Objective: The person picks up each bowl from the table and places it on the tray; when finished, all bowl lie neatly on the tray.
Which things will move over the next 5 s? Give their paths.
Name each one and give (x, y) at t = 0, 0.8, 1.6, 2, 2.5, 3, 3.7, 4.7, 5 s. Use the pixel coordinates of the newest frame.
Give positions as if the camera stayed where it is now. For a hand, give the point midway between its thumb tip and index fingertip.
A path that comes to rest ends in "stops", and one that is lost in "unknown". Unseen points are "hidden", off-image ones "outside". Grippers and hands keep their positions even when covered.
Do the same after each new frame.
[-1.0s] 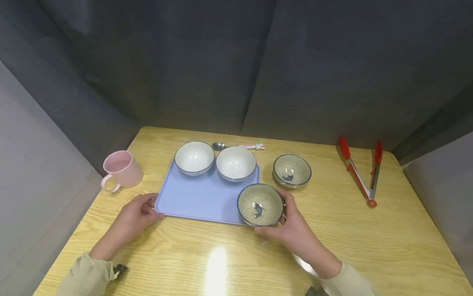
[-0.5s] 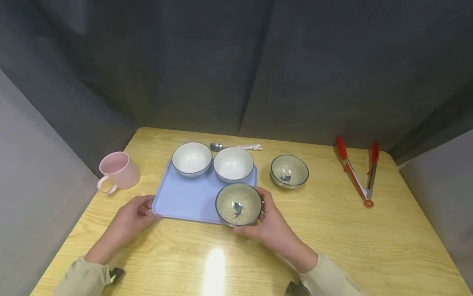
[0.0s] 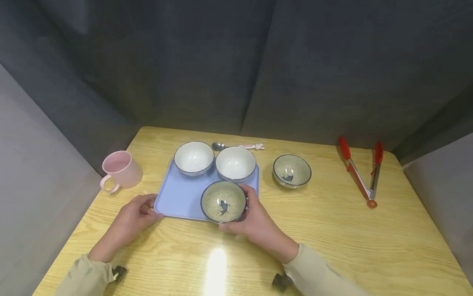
beige bowl with blue fish pattern: (223, 202) (199, 197) (183, 195) stops
right hand: (236, 202) (213, 197) (198, 195) (198, 194) (198, 193) (202, 194) (210, 194) (237, 178) (249, 175)

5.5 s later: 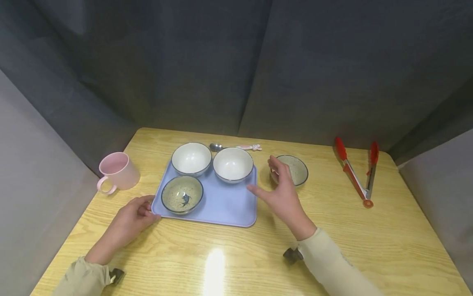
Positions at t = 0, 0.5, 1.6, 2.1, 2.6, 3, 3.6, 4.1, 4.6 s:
right hand: (266, 171) (280, 167) (299, 169) (298, 171) (299, 173) (297, 173) stops

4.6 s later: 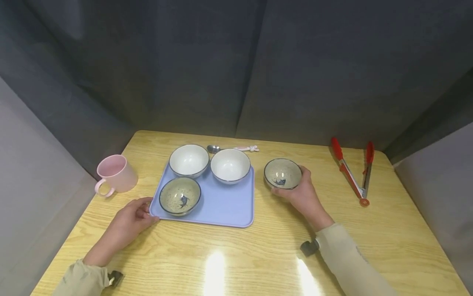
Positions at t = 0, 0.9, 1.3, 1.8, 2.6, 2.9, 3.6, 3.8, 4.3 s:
beige bowl with blue fish pattern: (283, 175) (271, 178) (263, 184) (251, 191) (232, 202) (226, 203) stops
right hand: (292, 176) (281, 179) (272, 186) (262, 194) (243, 202) (237, 203) stops

